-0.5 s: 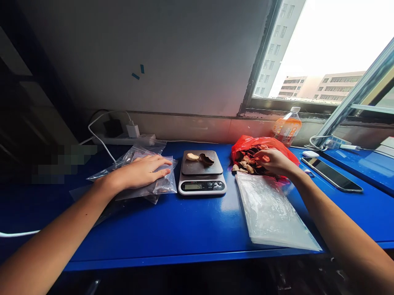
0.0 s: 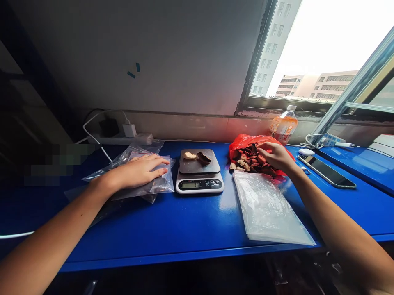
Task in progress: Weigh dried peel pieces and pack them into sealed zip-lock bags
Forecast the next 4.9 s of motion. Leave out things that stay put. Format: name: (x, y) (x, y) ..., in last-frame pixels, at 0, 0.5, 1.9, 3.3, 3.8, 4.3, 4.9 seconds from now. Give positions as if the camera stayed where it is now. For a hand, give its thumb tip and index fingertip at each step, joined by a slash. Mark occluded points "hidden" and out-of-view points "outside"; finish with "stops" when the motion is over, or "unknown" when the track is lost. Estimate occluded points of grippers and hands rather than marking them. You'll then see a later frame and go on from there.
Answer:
long tan peel piece: hidden (255, 159) (196, 164) stops
left hand: (168, 170)/(169, 163) (168, 170)/(169, 163) (166, 172)/(169, 165) (163, 165)/(169, 154) (170, 174)/(173, 164) (172, 176)/(175, 166) (171, 177)/(176, 168)
right hand: (258, 149)/(256, 152) (258, 162)/(252, 161) (217, 153)/(215, 155) (254, 163)/(251, 165) (263, 161)/(258, 164) unknown

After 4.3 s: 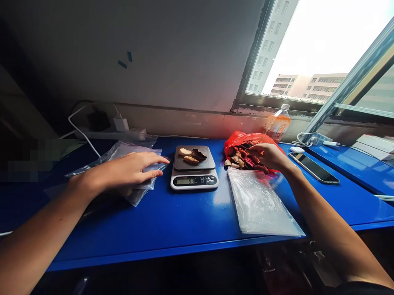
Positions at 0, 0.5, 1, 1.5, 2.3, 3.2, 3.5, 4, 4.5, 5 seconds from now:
orange-brown peel piece: hidden (224, 163) (204, 153) (204, 153) (204, 153) (204, 153) (204, 153) hidden hidden hidden
clear zip-lock bag: (261, 202) (261, 202) (261, 202) (261, 202) (261, 202) (261, 205) (261, 205) (199, 191) (147, 183) (139, 200)
left hand: (167, 173)/(170, 163) (165, 173)/(171, 164) (163, 174)/(169, 165) (164, 169)/(169, 159) (160, 169)/(167, 160) (176, 160)/(181, 155) (183, 157)/(189, 155) (180, 143)/(184, 139) (175, 150)/(179, 147) (172, 159)/(174, 160)

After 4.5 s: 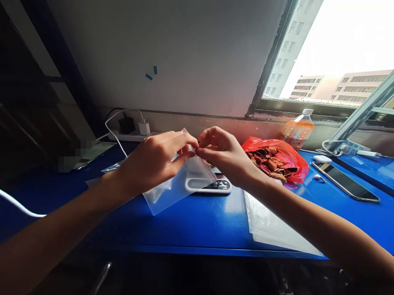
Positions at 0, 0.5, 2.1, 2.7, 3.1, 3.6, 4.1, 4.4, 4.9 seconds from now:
pale dried peel piece: (200, 155) (200, 155) (200, 155) (200, 155) (200, 155) (199, 156) (199, 156) (192, 144) hidden
dark curled peel piece: hidden hidden hidden hidden hidden (208, 159) (203, 151) (199, 145) hidden
long tan peel piece: (204, 163) (204, 163) (204, 163) (204, 163) (204, 163) (199, 164) (199, 161) (192, 146) hidden
clear zip-lock bag: (177, 180) (164, 194) (144, 189) (145, 161) (149, 163) (140, 156) (134, 161) (140, 161) (128, 163)
left hand: (193, 153)/(197, 150) (189, 161)/(191, 162) (179, 158)/(182, 162) (181, 174)/(184, 138) (179, 176)/(187, 135) (175, 165)/(171, 125) (173, 168)/(169, 130) (176, 173)/(171, 132) (168, 156)/(160, 125)
right hand: (196, 152)/(203, 142) (194, 163)/(199, 148) (178, 173)/(180, 164) (173, 177)/(177, 141) (182, 169)/(181, 140) (198, 169)/(196, 148) (197, 162)/(197, 155) (187, 152)/(186, 144) (156, 134)/(160, 136)

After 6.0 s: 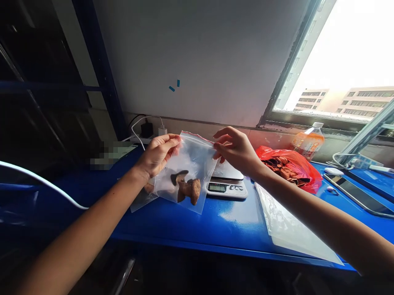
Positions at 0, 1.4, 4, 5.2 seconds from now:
orange-brown peel piece: (194, 190) (208, 214) hidden hidden
clear zip-lock bag: (186, 172) (200, 199) (181, 173) (181, 173)
handful of pale peel pieces: hidden hidden (273, 158) (224, 167)
left hand: (181, 140)/(181, 140) (201, 156)/(197, 158) (195, 159)/(193, 157) (195, 162)/(194, 160)
right hand: (214, 147)/(215, 140) (206, 165)/(194, 149) (275, 157)/(270, 159) (277, 177)/(279, 178)

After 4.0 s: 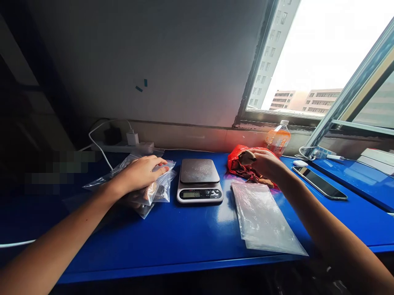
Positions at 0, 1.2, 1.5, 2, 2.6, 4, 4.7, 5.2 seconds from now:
handful of pale peel pieces: (246, 157) (201, 171) stops
dark brown peel piece: hidden hidden hidden hidden hidden hidden (246, 171) (225, 159)
right hand: (247, 157)/(243, 159) (252, 175)/(254, 176) (255, 173)/(252, 173) (271, 179)/(272, 179) (270, 174)/(264, 169) unknown

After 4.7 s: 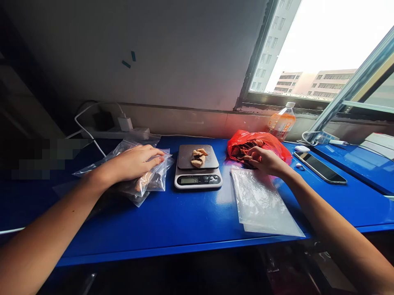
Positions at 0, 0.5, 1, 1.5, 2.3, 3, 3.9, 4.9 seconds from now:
dark brown peel piece: (246, 157) (223, 145) (207, 152) stops
left hand: (163, 159)/(164, 155) (162, 159)/(164, 155) (162, 162)/(165, 158) (163, 161)/(165, 157) (151, 151)/(161, 146) (142, 148)/(159, 143) (166, 149)/(174, 136) (173, 145)/(172, 144)
right hand: (248, 160)/(249, 159) (228, 149)/(221, 150) (232, 143)/(223, 138) (266, 148)/(260, 145) (253, 157)/(246, 157) (237, 177)/(235, 172) (237, 173)/(238, 171) (213, 151)/(208, 154)

